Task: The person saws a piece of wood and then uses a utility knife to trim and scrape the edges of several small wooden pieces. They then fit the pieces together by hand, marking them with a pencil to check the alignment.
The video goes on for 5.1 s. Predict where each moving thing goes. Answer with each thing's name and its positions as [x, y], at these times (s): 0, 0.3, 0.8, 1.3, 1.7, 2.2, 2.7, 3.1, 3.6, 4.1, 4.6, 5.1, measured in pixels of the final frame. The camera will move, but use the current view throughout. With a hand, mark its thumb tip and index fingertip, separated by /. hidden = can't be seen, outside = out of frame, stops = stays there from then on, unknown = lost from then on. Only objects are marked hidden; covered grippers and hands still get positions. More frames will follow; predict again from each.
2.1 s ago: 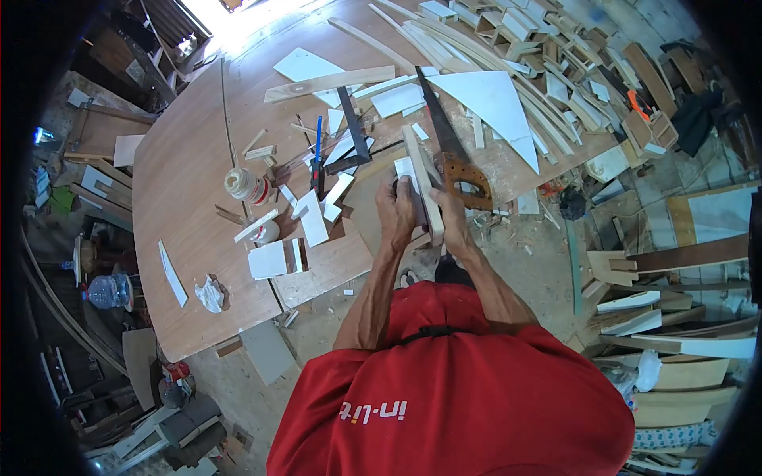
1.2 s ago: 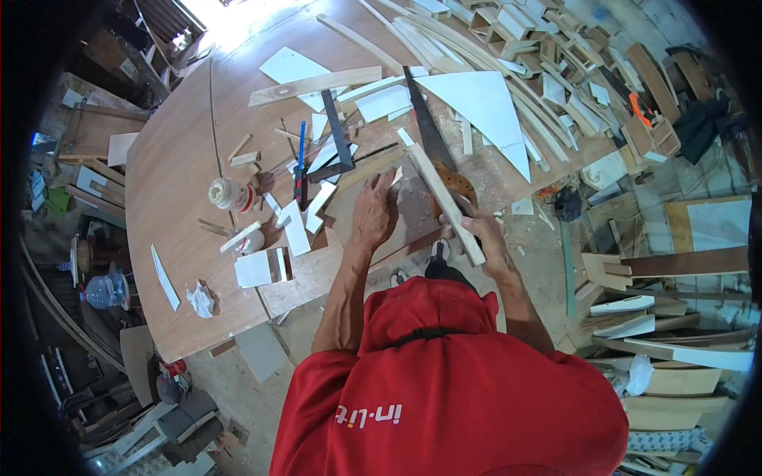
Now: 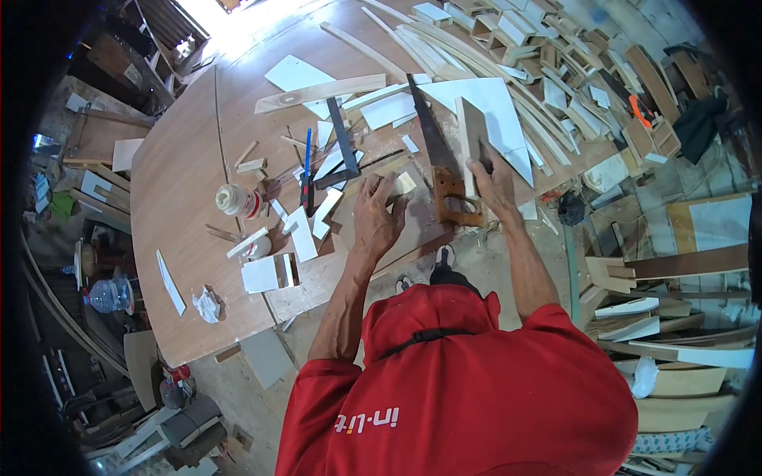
hand saw with wooden handle: [442, 161] [442, 161] [442, 161] [442, 161] [442, 160] [445, 150] [447, 133] [491, 111] stops
small white-faced wood strip: [402, 186] [384, 182] [375, 190] [379, 201] [383, 196] [390, 206] [395, 208] [397, 205] [400, 201] [405, 192] [400, 187] [396, 190]
red utility knife: hidden hidden hidden hidden hidden [428, 131] [428, 131] [428, 131] [428, 131] [428, 131] [425, 125] [409, 144]
left hand: [402, 199]/[395, 175] [386, 182]/[398, 188] [379, 191]/[371, 169] [368, 192]/[357, 179] [374, 189]/[370, 180] [380, 204]/[360, 198] [389, 217]/[366, 200] [386, 216]/[376, 200] [394, 217]/[382, 196] [399, 210]/[395, 196] [402, 199]/[399, 191] [395, 203]/[389, 194]
right hand: [471, 161]/[482, 141] [470, 175]/[488, 144] [471, 172]/[480, 138] [464, 189]/[468, 165] [455, 225]/[453, 205] [468, 207]/[461, 187] [468, 192]/[459, 173] [515, 169]/[509, 152] [511, 166]/[504, 147] [429, 188]/[422, 177] [426, 147]/[433, 133] [422, 144]/[431, 135]

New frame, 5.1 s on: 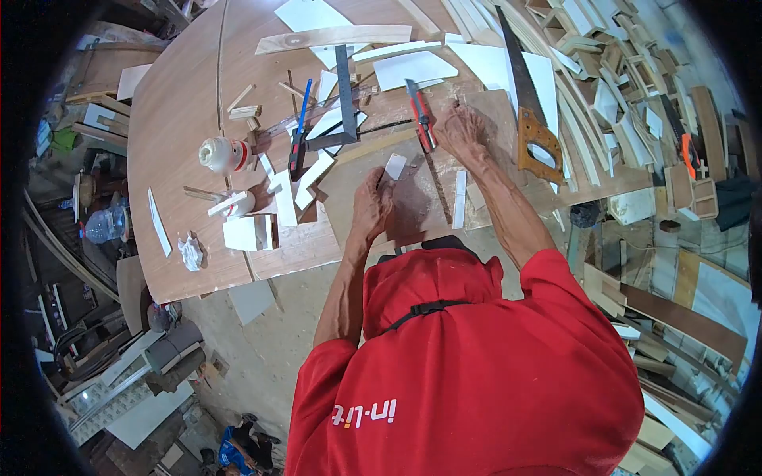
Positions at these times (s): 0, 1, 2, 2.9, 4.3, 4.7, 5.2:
small white-faced wood strip: [394, 169] [386, 181] [325, 171] [342, 162] [340, 171] stops
rectangular white and tan plywood panel: hidden hidden [313, 178] [333, 156] [348, 154] [350, 154] [355, 159]
left hand: [390, 184]/[386, 171] [311, 183]/[297, 164] [296, 177]/[308, 167] [324, 160]/[292, 145] [326, 165]/[309, 152] [330, 168]/[309, 154] [333, 172]/[304, 155]
right hand: [437, 119]/[451, 109] [429, 146]/[434, 125] [333, 178]/[341, 172] [367, 196]/[369, 172] [356, 206]/[361, 183] [362, 209]/[366, 187] [370, 210]/[376, 188]

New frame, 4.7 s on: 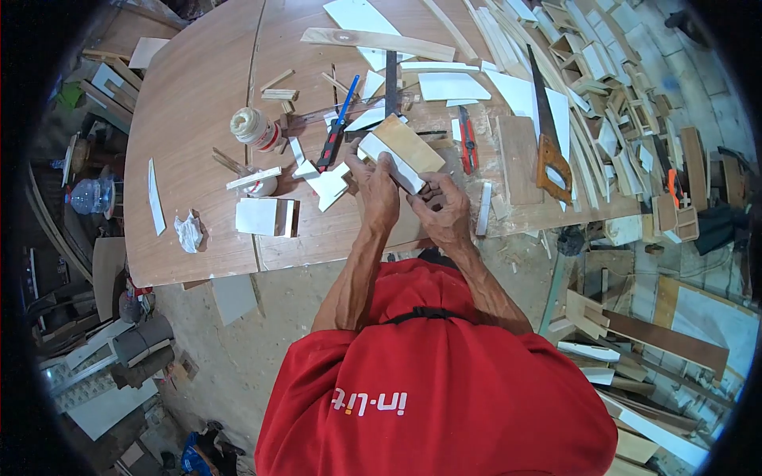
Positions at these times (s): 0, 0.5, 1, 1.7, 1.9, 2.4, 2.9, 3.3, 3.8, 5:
small white-faced wood strip: [392, 163] [397, 164] [399, 166] [405, 177] [409, 182] [405, 184] [414, 179] [421, 175] [412, 179] hidden
red utility knife: [468, 140] [468, 140] [468, 140] [468, 140] [468, 140] [468, 140] [468, 140] [468, 140] [471, 133] [460, 197]
rectangular white and tan plywood panel: [407, 146] [414, 151] [418, 157] [436, 171] [440, 174] [433, 178] [443, 192] [449, 197] [448, 190] [453, 183]
left hand: [383, 157]/[360, 141] [393, 158]/[365, 137] [395, 165]/[370, 141] [397, 166]/[389, 152] [401, 172]/[408, 164] [397, 170]/[406, 168] [408, 185]/[399, 169] [421, 180]/[423, 177] [416, 180]/[412, 182] [420, 176]/[415, 179]
right hand: [413, 199]/[420, 178] [418, 202]/[428, 181] [418, 209]/[427, 189] [426, 209]/[436, 184] [428, 203]/[433, 183] [433, 200]/[423, 190] [435, 176]/[441, 168] [434, 179]/[434, 171] [470, 156]/[478, 151] [464, 214]/[464, 216]

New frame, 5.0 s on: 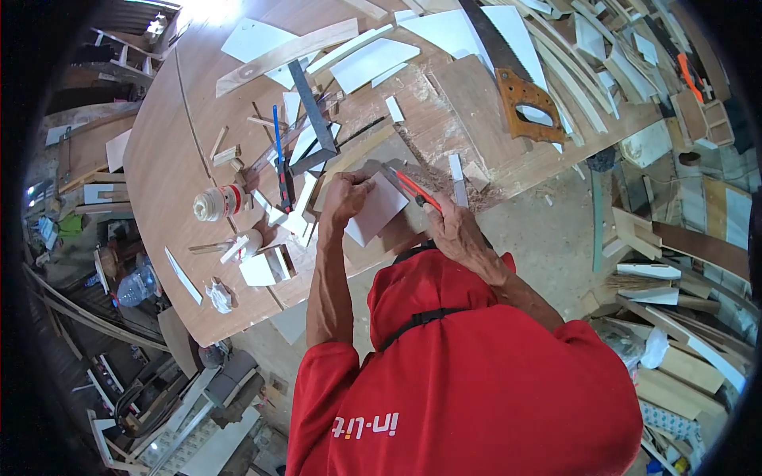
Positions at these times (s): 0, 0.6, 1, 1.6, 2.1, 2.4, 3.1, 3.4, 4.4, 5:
small white-faced wood strip: hidden hidden hidden hidden hidden hidden [330, 164] [387, 184] [417, 211] [415, 211]
red utility knife: [418, 192] [415, 196] [415, 196] [415, 196] [423, 205] [442, 199] [424, 181] [449, 196] [445, 224] [442, 225]
left hand: [372, 183]/[371, 184] [372, 182]/[372, 183] [372, 181]/[369, 185] [373, 181]/[371, 185] [372, 181]/[372, 181] [369, 183]/[367, 183] [336, 167]/[336, 163] [388, 189]/[387, 182] [417, 223]/[411, 206] [409, 219]/[411, 207]
right hand: [428, 209]/[434, 207] [429, 214]/[432, 209] [430, 214]/[433, 210] [431, 215]/[432, 209] [439, 229]/[441, 220] [450, 225]/[449, 222] [427, 213]/[427, 213] [448, 215]/[450, 215] [442, 235]/[450, 229] [440, 234]/[449, 231]

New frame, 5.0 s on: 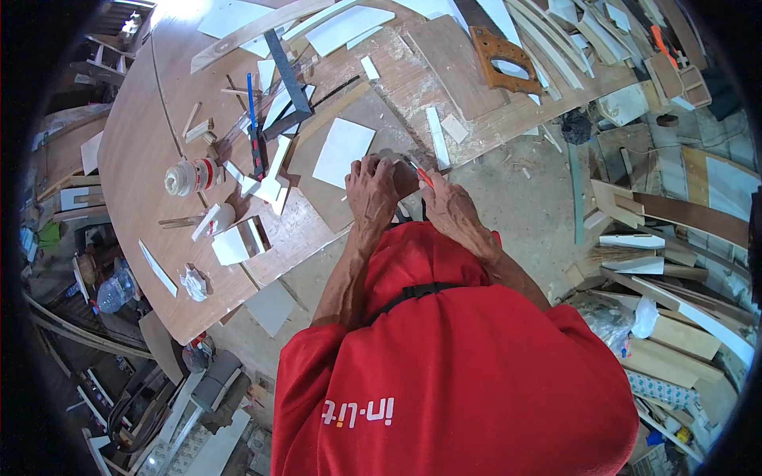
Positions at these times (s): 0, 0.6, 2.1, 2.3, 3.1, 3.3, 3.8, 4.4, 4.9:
left hand: [388, 173]/[390, 160] [388, 175]/[393, 163] [397, 178]/[393, 164] [400, 181]/[392, 163] [394, 171]/[388, 157] [400, 172]/[393, 156] [393, 179]/[391, 158] [400, 180]/[394, 165] [408, 185]/[396, 167]

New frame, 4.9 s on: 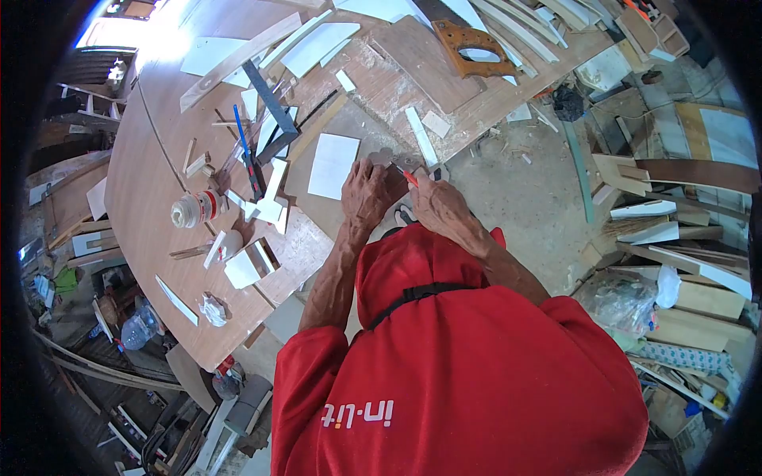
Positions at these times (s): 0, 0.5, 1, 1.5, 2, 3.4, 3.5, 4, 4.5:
red utility knife: [410, 177] [407, 175] [418, 177] [412, 158] [411, 181] [424, 182] [417, 180] [425, 178] [411, 179]
left hand: [400, 187]/[385, 171] [398, 188]/[384, 172] [389, 183]/[385, 167] [388, 187]/[385, 171] [381, 183]/[379, 174] [383, 182]/[379, 162] [387, 183]/[382, 161] [389, 186]/[388, 170] [398, 184]/[384, 173]
right hand: [412, 196]/[419, 190] [408, 190]/[420, 186] [412, 192]/[419, 192] [403, 171]/[405, 176] [411, 196]/[419, 187] [421, 197]/[426, 195] [413, 190]/[418, 194] [418, 186]/[426, 187] [413, 191]/[419, 184]

